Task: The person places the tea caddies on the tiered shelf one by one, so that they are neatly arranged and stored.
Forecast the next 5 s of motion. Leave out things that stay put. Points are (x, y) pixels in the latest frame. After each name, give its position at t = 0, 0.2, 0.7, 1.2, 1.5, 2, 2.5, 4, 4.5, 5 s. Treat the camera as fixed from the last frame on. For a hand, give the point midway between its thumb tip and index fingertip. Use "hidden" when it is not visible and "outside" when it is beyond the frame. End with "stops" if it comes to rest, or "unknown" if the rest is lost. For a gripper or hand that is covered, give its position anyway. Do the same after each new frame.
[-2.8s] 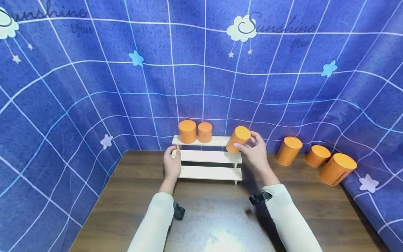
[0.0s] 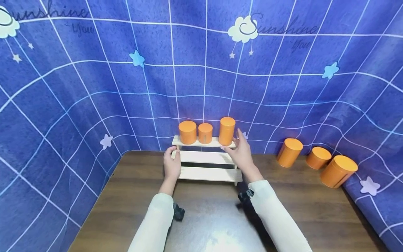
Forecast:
medium tall orange tea caddy: (290, 153) (290, 153) (290, 153) (290, 153) (290, 153) (290, 150) (290, 151) (275, 151) (270, 150) (266, 148)
right hand: (226, 137) (229, 138) (262, 136) (276, 141) (282, 144) (287, 146) (288, 150) (274, 150) (269, 147) (266, 145)

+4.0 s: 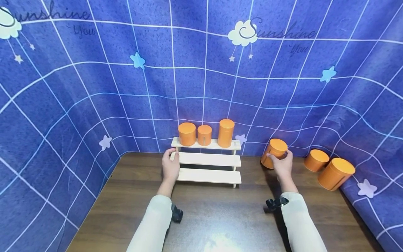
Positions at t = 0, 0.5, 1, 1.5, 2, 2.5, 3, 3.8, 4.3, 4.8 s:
medium tall orange tea caddy: (274, 153) (269, 151) (265, 150) (264, 149) (260, 148) (257, 148) (253, 149) (248, 151) (241, 152) (231, 155)
right hand: (273, 152) (268, 149) (264, 147) (263, 146) (260, 145) (257, 145) (253, 146) (245, 147) (238, 149) (229, 152)

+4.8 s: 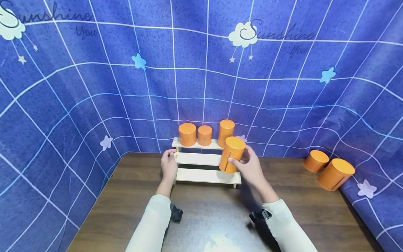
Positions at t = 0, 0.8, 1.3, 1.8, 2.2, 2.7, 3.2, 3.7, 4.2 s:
medium tall orange tea caddy: (232, 155) (223, 156) (217, 156) (211, 157) (206, 158) (201, 154) (195, 152) (190, 151) (187, 150)
right hand: (230, 152) (220, 153) (215, 154) (208, 155) (204, 154) (199, 151) (192, 150) (188, 148) (186, 151)

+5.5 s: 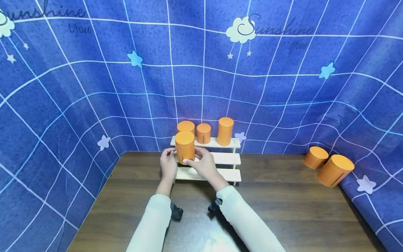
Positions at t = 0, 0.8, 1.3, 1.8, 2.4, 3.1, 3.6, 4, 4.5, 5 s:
right hand: (183, 154) (190, 154) (201, 157) (213, 156) (221, 156) (231, 155) (240, 153) (250, 152) (263, 151) (275, 152)

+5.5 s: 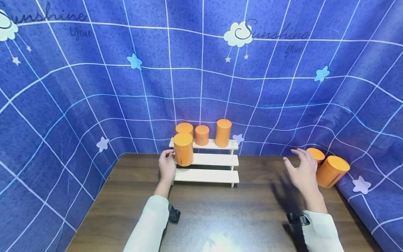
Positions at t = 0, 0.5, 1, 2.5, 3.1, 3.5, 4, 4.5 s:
large tall orange tea caddy: (332, 172) (332, 172) (332, 172) (334, 171) (329, 170) (328, 168) (325, 165) (317, 162)
right hand: (284, 155) (299, 157) (313, 158) (333, 168) (328, 168) (328, 166) (325, 162) (319, 158)

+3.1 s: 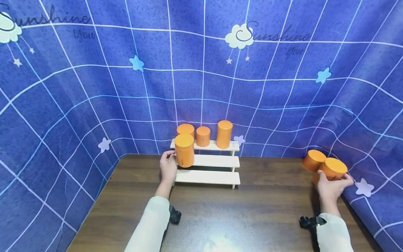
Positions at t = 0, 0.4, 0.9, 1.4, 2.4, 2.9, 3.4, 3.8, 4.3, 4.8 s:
large tall orange tea caddy: (331, 172) (330, 170) (326, 166) (318, 163) (294, 158) (288, 156) (280, 155) (275, 156) (266, 156) (260, 156)
right hand: (330, 170) (330, 167) (327, 164) (320, 160) (295, 155) (288, 152) (281, 153) (276, 153) (265, 154) (259, 153)

